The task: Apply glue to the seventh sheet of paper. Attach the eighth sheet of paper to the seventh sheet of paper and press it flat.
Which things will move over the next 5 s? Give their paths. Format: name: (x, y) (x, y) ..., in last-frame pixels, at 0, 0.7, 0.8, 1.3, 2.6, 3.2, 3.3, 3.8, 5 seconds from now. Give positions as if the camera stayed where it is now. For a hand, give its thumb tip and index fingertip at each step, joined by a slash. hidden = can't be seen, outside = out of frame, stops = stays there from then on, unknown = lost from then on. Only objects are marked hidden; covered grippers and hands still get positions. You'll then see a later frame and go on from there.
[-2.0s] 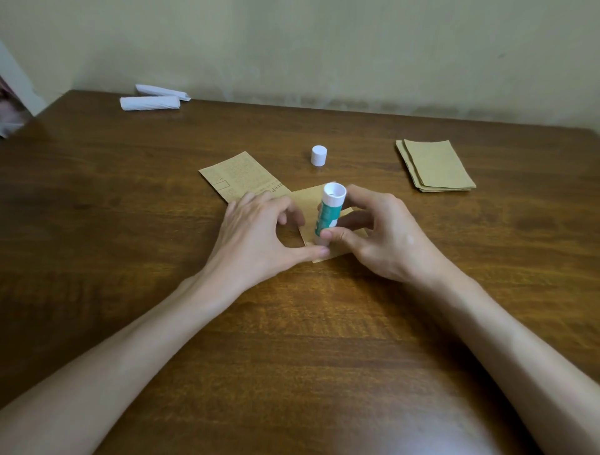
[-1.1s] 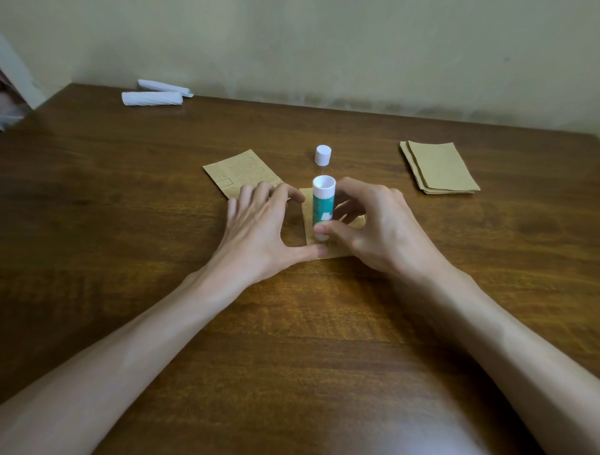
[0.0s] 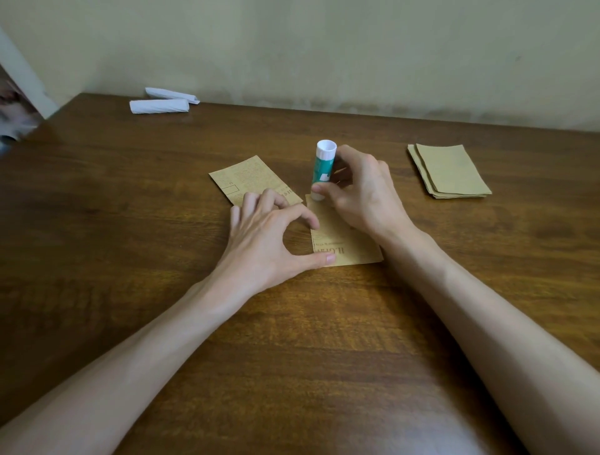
green and white glue stick: (322, 170) (380, 167) (381, 168) (387, 176) (349, 145) stops
brown paper sheet with faint print: (254, 185) (254, 185) (254, 185) (254, 185) (256, 185) (263, 173) (267, 160) (328, 200) (372, 220)
left hand: (337, 255)/(318, 225) (331, 255)/(323, 226) (328, 256)/(322, 226) (311, 222)/(320, 216) (277, 209)/(264, 162) (264, 187)/(248, 149) (253, 176)/(237, 144) (294, 205)/(307, 187) (319, 236)/(317, 190)
right hand: (314, 185)/(325, 162) (365, 175)/(378, 158) (364, 177)/(378, 159) (371, 183)/(383, 172) (267, 188)/(290, 186) (276, 180)/(292, 176) (284, 171)/(296, 173) (376, 187)/(361, 180) (389, 198)/(394, 187)

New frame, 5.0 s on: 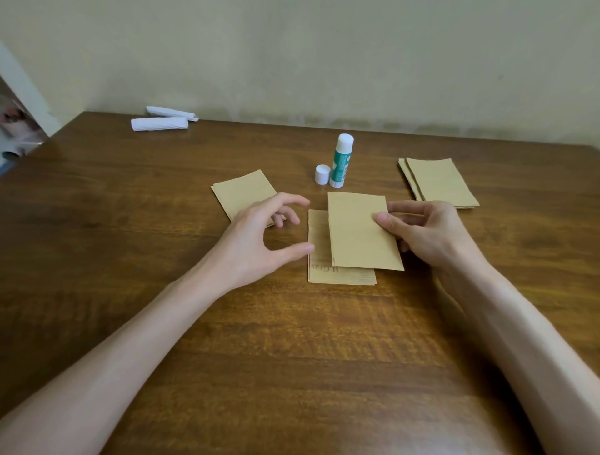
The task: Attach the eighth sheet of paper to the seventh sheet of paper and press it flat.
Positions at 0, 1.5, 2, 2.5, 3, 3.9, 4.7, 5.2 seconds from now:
brown paper sheet with faint print: (363, 232) (344, 240) (343, 239) (343, 241) (341, 243) (338, 247) stops
left hand: (312, 248)/(309, 204) (294, 235)/(301, 223) (294, 235)/(302, 223) (300, 239)/(304, 225) (316, 255)/(324, 234) (329, 271)/(331, 243) (326, 259)/(323, 215) (338, 254)/(329, 212)
right hand: (379, 211)/(384, 200) (360, 212)/(370, 199) (359, 212)/(368, 200) (357, 213)/(367, 199) (355, 215)/(366, 200) (335, 237)/(329, 214) (337, 252)/(332, 214) (354, 249)/(344, 210)

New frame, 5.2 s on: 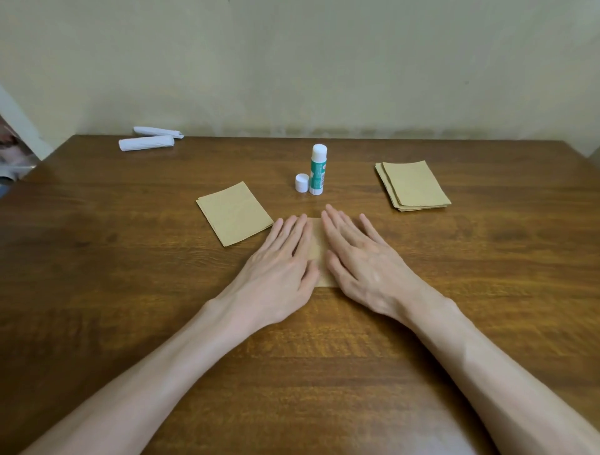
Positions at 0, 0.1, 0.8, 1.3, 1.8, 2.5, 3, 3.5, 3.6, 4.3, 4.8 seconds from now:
brown paper sheet with bold print: (320, 251) (320, 251) (320, 251) (317, 256) (318, 257) (311, 241) (315, 251) (314, 248) (311, 248) (315, 241) (320, 246)
brown paper sheet with faint print: (320, 251) (320, 251) (320, 251) (317, 256) (318, 257) (311, 241) (315, 251) (314, 248) (311, 248) (315, 241) (320, 246)
left hand: (315, 258)/(308, 218) (316, 256)/(308, 217) (315, 255)/(319, 217) (292, 227)/(298, 206) (318, 264)/(299, 224) (306, 227)/(297, 215) (308, 225)/(310, 223) (299, 215)/(303, 214) (297, 214)/(301, 211) (290, 212)/(300, 214) (309, 231)/(308, 226)
right hand: (330, 252)/(322, 216) (330, 253)/(323, 219) (322, 254)/(323, 217) (316, 266)/(330, 220) (328, 229)/(337, 226) (338, 213)/(338, 203) (316, 225)/(315, 230) (325, 218)/(323, 224) (328, 219)/(324, 225) (338, 213)/(329, 223) (320, 230)/(322, 231)

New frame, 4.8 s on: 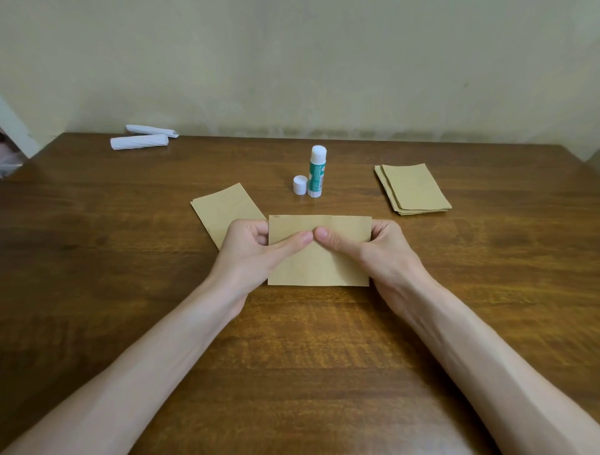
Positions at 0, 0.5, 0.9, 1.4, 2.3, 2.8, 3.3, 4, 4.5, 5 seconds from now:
brown paper sheet with bold print: (319, 250) (306, 244) (316, 235) (316, 229) (321, 227) (307, 222) (308, 216) (315, 212) stops
brown paper sheet with faint print: (319, 250) (306, 244) (316, 235) (316, 229) (321, 227) (307, 222) (308, 216) (315, 212) stops
left hand: (309, 236)/(307, 230) (295, 228)/(293, 226) (306, 232)/(304, 226) (299, 230)/(299, 231) (308, 232)/(303, 226) (298, 231)/(292, 224) (305, 233)/(300, 224) (299, 230)/(296, 237) (290, 225)/(298, 227) (304, 239)/(300, 232)
right hand: (320, 235)/(321, 235) (338, 229)/(333, 237) (321, 233)/(321, 230) (333, 225)/(330, 230) (322, 233)/(322, 228) (337, 228)/(330, 231) (323, 228)/(322, 225) (335, 227)/(329, 231) (344, 221)/(337, 226) (326, 241)/(322, 242)

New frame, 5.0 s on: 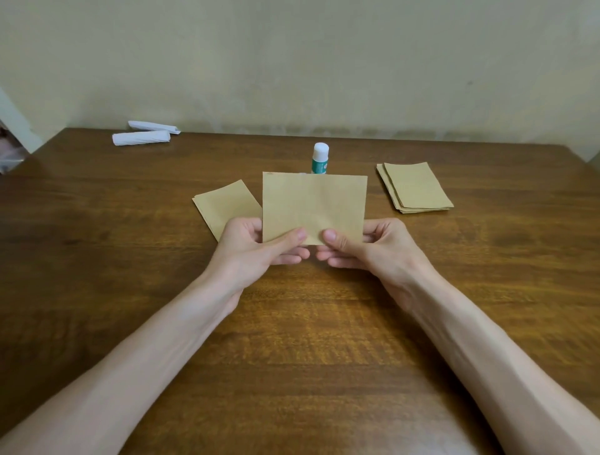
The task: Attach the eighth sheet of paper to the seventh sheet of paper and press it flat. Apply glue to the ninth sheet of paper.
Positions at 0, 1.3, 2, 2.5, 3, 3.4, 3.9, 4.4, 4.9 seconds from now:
brown paper sheet with bold print: (314, 209) (327, 224) (420, 168) (416, 183) stops
brown paper sheet with faint print: (314, 209) (327, 224) (420, 168) (416, 183) stops
plain brown paper sheet: (230, 209) (230, 209) (230, 209) (230, 209) (230, 209) (231, 209) (299, 229) (323, 253) (326, 257)
left hand: (306, 235)/(302, 229) (305, 236)/(299, 213) (343, 229)/(347, 211) (323, 220)/(334, 204) (212, 195)/(225, 186) (212, 194)/(222, 180) (219, 196)/(232, 178) (303, 263)/(299, 232) (296, 254)/(295, 224)
right hand: (328, 237)/(324, 238) (356, 221)/(354, 227) (453, 166)/(451, 165) (439, 168)/(444, 168) (275, 215)/(292, 213) (250, 212)/(266, 203) (327, 206)/(323, 212) (341, 222)/(345, 214) (311, 174)/(324, 159)

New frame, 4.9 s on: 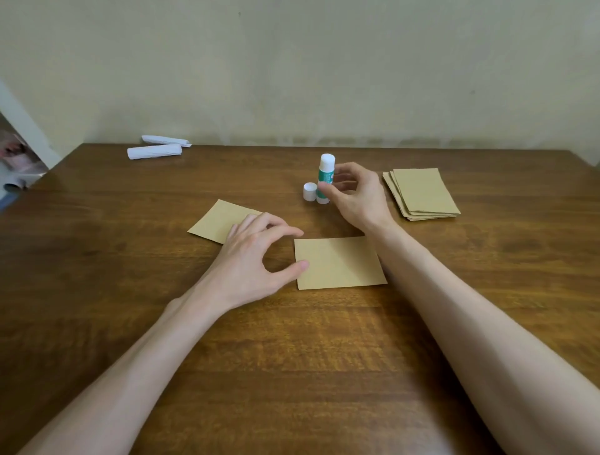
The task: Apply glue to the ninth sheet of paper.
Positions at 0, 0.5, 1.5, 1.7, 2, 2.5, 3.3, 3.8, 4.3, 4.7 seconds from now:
green and white glue stick: (325, 178) (355, 197) (305, 240) (306, 242) (304, 241) (305, 231) (324, 193) (307, 238) (304, 227) (313, 209)
left hand: (307, 262)/(304, 232) (311, 274)/(304, 235) (312, 276)/(301, 234) (316, 279)/(301, 236) (316, 280)/(300, 234) (316, 281)/(295, 231) (316, 279)/(294, 226) (316, 281)/(298, 229) (316, 279)/(293, 221) (314, 279)/(290, 224)
right hand: (319, 184)/(332, 169) (343, 200)/(345, 192) (302, 250)/(301, 238) (304, 253)/(303, 241) (296, 255)/(303, 235) (303, 245)/(303, 229) (314, 202)/(321, 190) (310, 250)/(301, 234) (300, 239)/(307, 227) (307, 218)/(311, 203)

